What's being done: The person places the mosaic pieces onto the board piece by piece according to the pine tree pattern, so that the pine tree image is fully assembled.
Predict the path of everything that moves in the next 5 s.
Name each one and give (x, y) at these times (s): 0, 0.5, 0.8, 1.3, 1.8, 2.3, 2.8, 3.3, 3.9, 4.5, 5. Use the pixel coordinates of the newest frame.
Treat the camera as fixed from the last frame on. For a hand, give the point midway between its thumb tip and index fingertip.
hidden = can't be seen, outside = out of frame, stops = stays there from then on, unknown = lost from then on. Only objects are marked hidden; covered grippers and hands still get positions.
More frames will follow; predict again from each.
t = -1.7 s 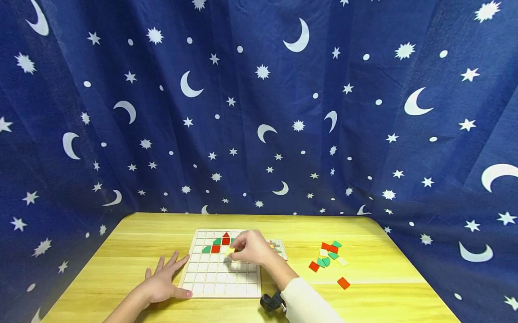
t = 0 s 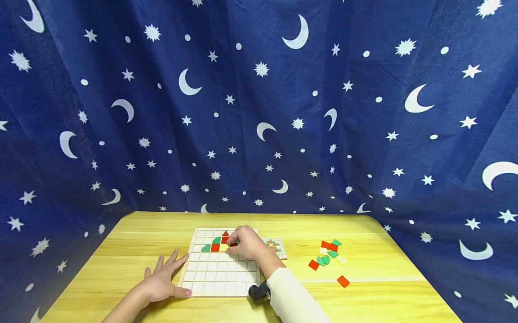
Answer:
right hand: (230, 252) (233, 252) (235, 252) (247, 248) (297, 244) (336, 240) (344, 247) (346, 248) (348, 250) (349, 253) (340, 249)

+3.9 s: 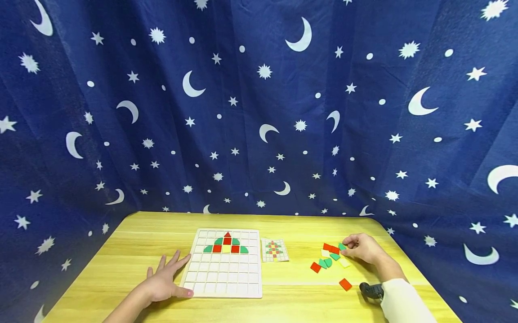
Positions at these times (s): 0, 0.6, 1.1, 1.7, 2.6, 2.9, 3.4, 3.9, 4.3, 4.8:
green quarter-circle tile: (342, 247) (341, 249) (333, 245) (282, 255) (227, 258) (219, 257) stops
right hand: (350, 253) (351, 255) (342, 251) (291, 261) (234, 265) (225, 262) (222, 262) (221, 263) (228, 259) (261, 256)

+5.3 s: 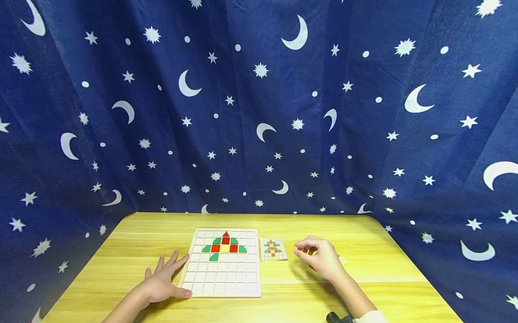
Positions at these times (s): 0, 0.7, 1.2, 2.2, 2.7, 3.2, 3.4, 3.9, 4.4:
green quarter-circle tile: (333, 255) (333, 255) (333, 255) (332, 255) (333, 252) (307, 256) (290, 261) (256, 261) (235, 257)
right hand: (300, 253) (339, 254) (340, 261) (340, 263) (340, 258) (314, 263) (296, 267) (260, 267) (239, 263)

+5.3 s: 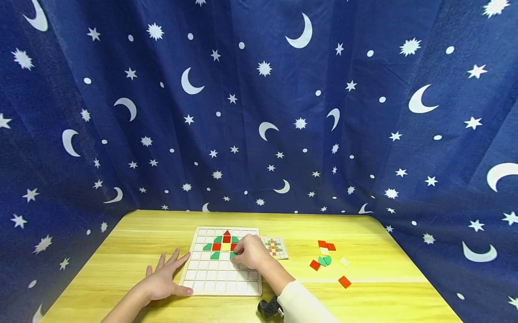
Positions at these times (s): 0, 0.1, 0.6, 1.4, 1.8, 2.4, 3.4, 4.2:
right hand: (237, 262) (237, 262) (238, 262) (267, 258) (312, 265) (343, 278) (351, 286) (348, 286)

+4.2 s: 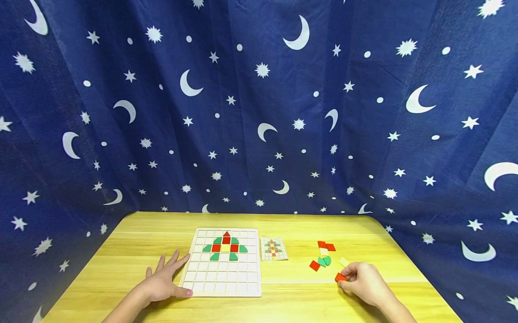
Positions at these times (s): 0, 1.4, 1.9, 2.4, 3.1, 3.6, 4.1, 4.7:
red square tile: (341, 278) (257, 266) (235, 260) (226, 255) stops
right hand: (348, 286) (262, 274) (241, 267) (231, 260) (228, 261) (245, 254) (286, 253) (329, 252)

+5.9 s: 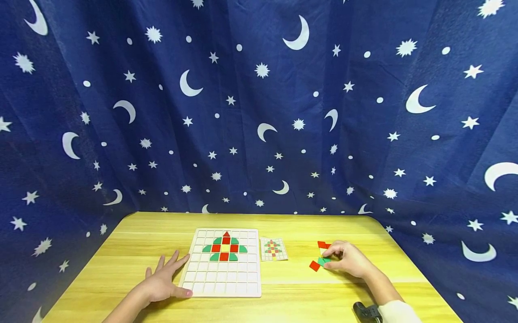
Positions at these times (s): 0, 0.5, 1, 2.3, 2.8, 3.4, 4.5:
green leaf-shaped tile: (327, 260) (327, 260) (332, 262) (335, 270) (333, 271) (320, 270) (249, 272)
right hand: (331, 265) (328, 266) (336, 269) (341, 275) (341, 278) (328, 277) (255, 279)

